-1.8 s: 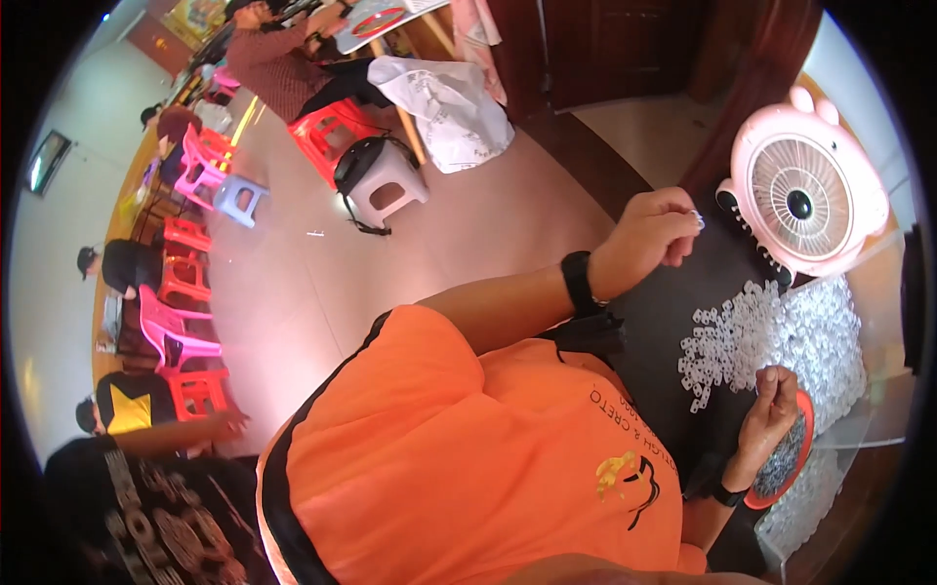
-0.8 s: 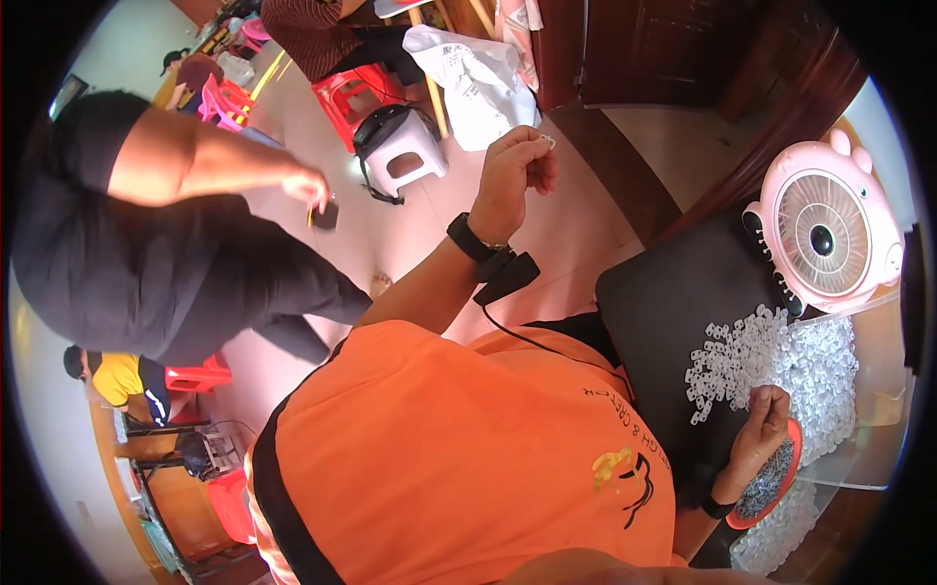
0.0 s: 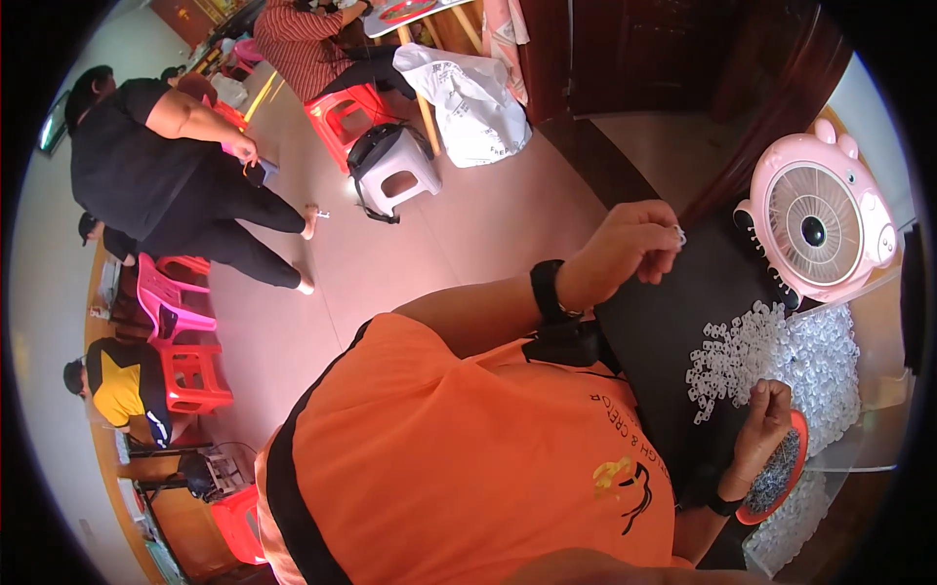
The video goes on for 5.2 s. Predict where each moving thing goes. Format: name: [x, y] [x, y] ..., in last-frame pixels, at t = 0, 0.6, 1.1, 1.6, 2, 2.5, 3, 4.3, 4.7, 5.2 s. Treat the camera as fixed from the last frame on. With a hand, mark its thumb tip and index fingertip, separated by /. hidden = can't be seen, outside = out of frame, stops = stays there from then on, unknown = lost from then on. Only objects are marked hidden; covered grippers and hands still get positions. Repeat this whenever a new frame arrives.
small white plastic clip piece: [679, 235] [747, 306] [783, 356] [769, 367] [765, 375] [763, 375] [758, 377] [773, 322] [767, 363] [767, 358]
small white oval plastic piece: hidden hidden hidden hidden hidden hidden hidden [737, 384] [769, 362] [768, 359]
left hand: [673, 231]/[670, 245] [793, 339]/[774, 350] [784, 355]/[773, 360] [771, 367]/[761, 368] [765, 374]/[755, 375] [762, 373]/[753, 375] [759, 376]/[750, 376] [772, 320]/[767, 328] [769, 357]/[759, 366] [770, 348]/[761, 359]
right hand: [765, 382]/[761, 396] [780, 388]/[776, 386] [800, 385]/[792, 381] [786, 377]/[776, 377] [781, 378]/[770, 380] [777, 378]/[770, 377] [768, 377]/[764, 380] [742, 389]/[746, 387] [770, 370]/[769, 366] [763, 371]/[767, 357]

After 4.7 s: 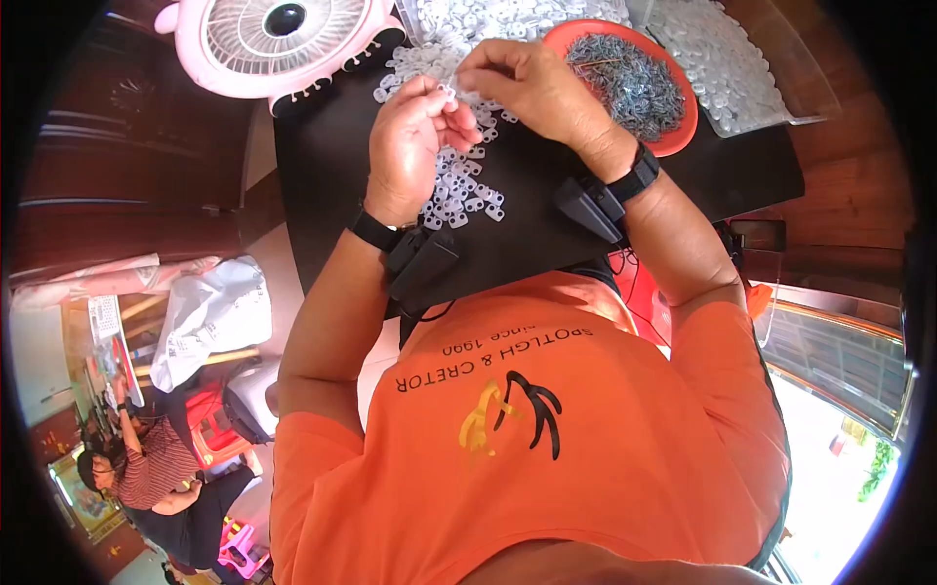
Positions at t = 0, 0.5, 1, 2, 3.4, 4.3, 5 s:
left hand: [438, 91]/[451, 106] [421, 92]/[437, 106] [415, 89]/[433, 101] [437, 94]/[454, 103] [445, 98]/[450, 108] stops
right hand: [468, 81]/[467, 79] [459, 100]/[446, 87] [457, 100]/[446, 82] [464, 76]/[452, 66] stops

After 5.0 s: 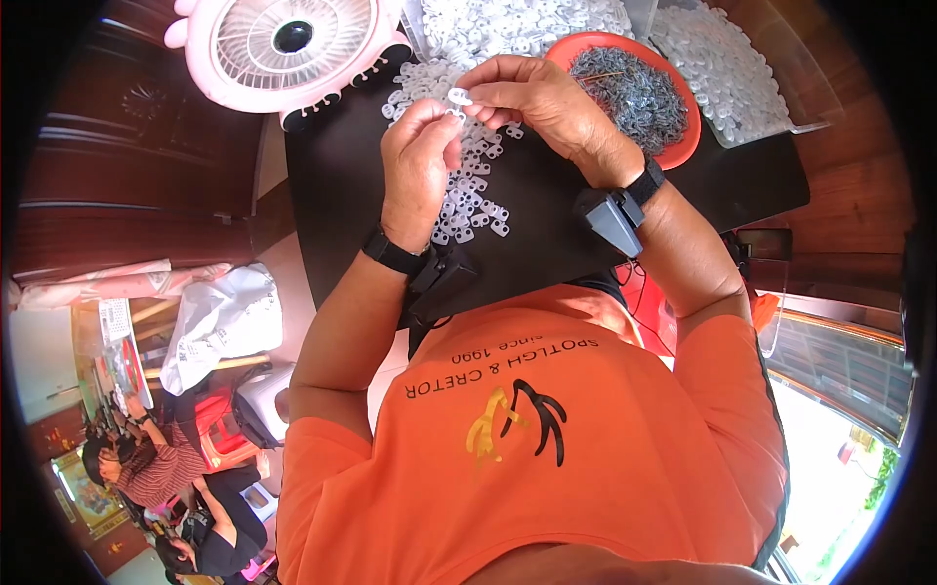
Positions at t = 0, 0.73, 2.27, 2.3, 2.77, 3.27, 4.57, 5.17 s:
left hand: [453, 116]/[459, 124] [447, 115]/[456, 126] [439, 109]/[458, 128] [438, 107]/[457, 126] [419, 100]/[436, 114] [404, 79]/[422, 93] [469, 107]/[482, 121] [464, 112]/[474, 129]
right hand: [473, 91]/[459, 87] [462, 129]/[456, 104] [460, 129]/[452, 114] [460, 128]/[451, 113] [537, 23]/outside [617, 39]/[611, 12] [477, 96]/[468, 88] [481, 112]/[480, 101]

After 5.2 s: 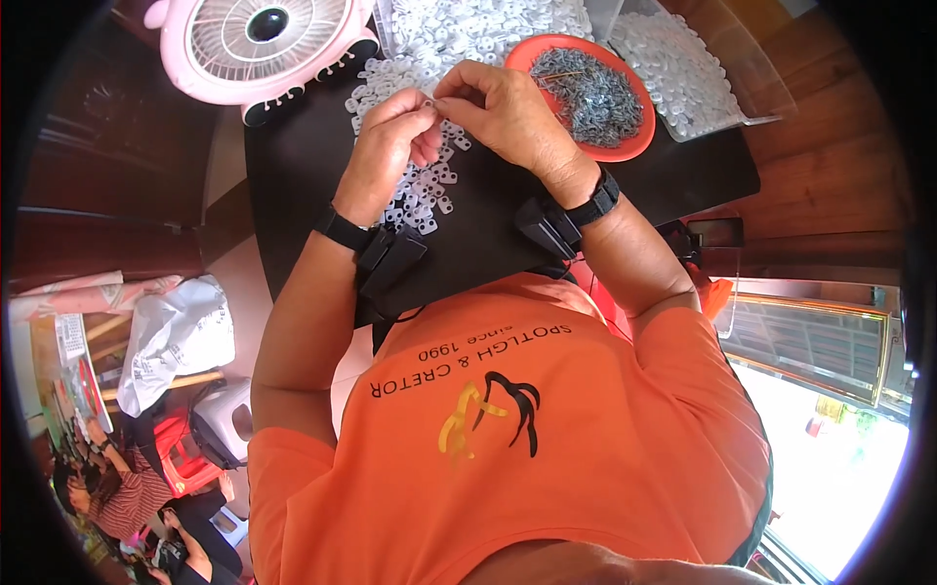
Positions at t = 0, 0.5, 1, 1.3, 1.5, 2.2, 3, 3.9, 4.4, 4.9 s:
small white plastic clip piece: [429, 102] [436, 104] [435, 103] [425, 100] [423, 99] [431, 111] [427, 108] [434, 115] [359, 85] [376, 87]
small metal pin: hidden hidden hidden [440, 73] [431, 87] [428, 104] [432, 97] hidden hidden hidden
left hand: [429, 106]/[438, 123] [436, 108]/[439, 122] [438, 109]/[439, 127] [426, 102]/[432, 119] [420, 100]/[431, 118] [428, 110]/[435, 131] [427, 110]/[432, 130] [435, 120]/[437, 141] [364, 91]/[374, 97] [371, 89]/[384, 88]
right hand: [446, 106]/[445, 96] [567, 114]/[568, 104] [562, 75]/[574, 76] [452, 59]/[449, 75] [441, 70]/[434, 91] [433, 94]/[433, 108] [442, 81]/[428, 91] [443, 110]/[446, 109] [467, 70]/[468, 70] [459, 79]/[464, 75]

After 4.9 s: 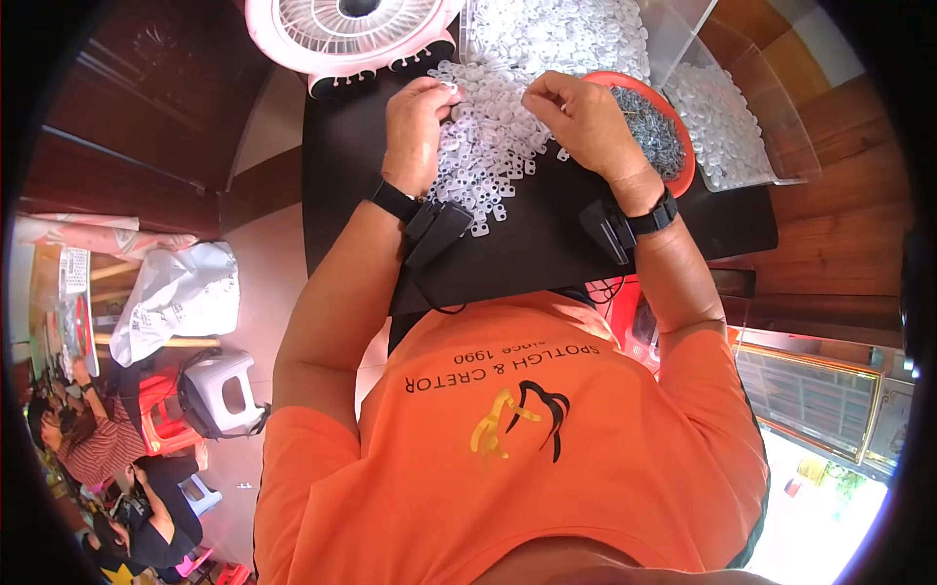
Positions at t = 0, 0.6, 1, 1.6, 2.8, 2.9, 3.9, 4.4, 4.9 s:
small white plastic clip piece: [449, 88] [418, 75] [426, 75] [416, 77] [455, 82] [466, 88] [479, 106] stops
small white oval plastic piece: hidden hidden hidden hidden [494, 79] [492, 85] [499, 85] [489, 96] [488, 98]
left hand: [445, 89]/[457, 90] [415, 78]/[423, 76] [422, 77]/[432, 75] [414, 76]/[424, 78] [443, 81]/[458, 89] [454, 86]/[469, 97] [475, 108]/[478, 125] [484, 111]/[483, 130] [479, 111]/[480, 133]
right hand: [533, 98]/[537, 94] [457, 90]/[448, 80] [480, 97]/[459, 92] [467, 97]/[455, 95] [499, 64]/[486, 64] [506, 72]/[490, 69] [513, 80]/[498, 74] [504, 94]/[490, 90] [505, 98]/[490, 90]

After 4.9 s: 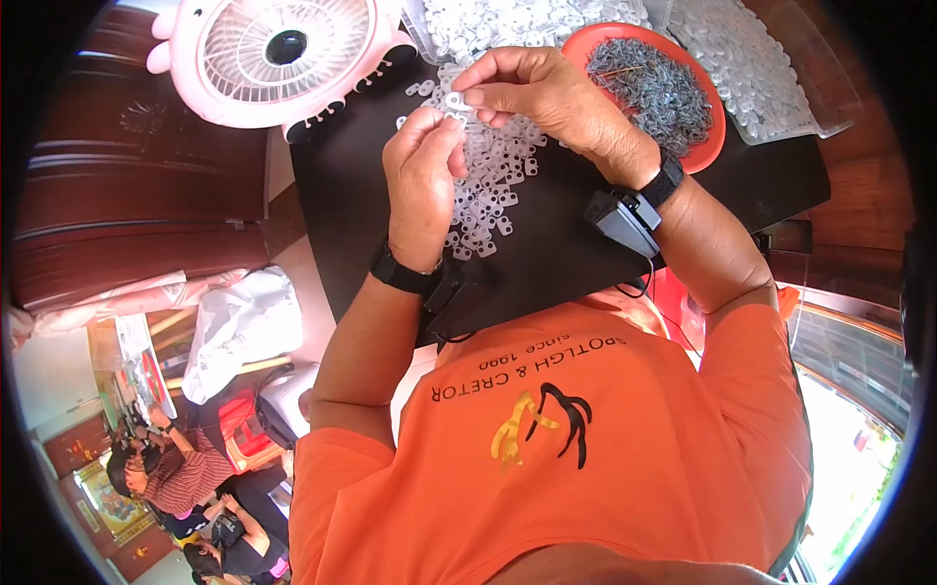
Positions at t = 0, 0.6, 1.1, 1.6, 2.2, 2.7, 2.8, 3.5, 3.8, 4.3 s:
small white oval plastic piece: [457, 101] [453, 109] [467, 118] [469, 121] hidden hidden hidden hidden hidden hidden
left hand: [450, 120]/[459, 143] [445, 120]/[463, 133] [451, 116]/[468, 120] [449, 118]/[470, 125] [427, 113]/[453, 128] [383, 101]/[394, 105] [373, 106]/[381, 106] [371, 98]/[377, 95] [376, 95]/[384, 91] [425, 100]/[439, 104]
right hand: [475, 96]/[457, 91] [460, 132]/[453, 105] [462, 144]/[453, 111] [469, 135]/[460, 119] [486, 80]/[478, 59] outside outside [436, 86]/[433, 77] [432, 73]/[433, 65] [458, 76]/[460, 69]

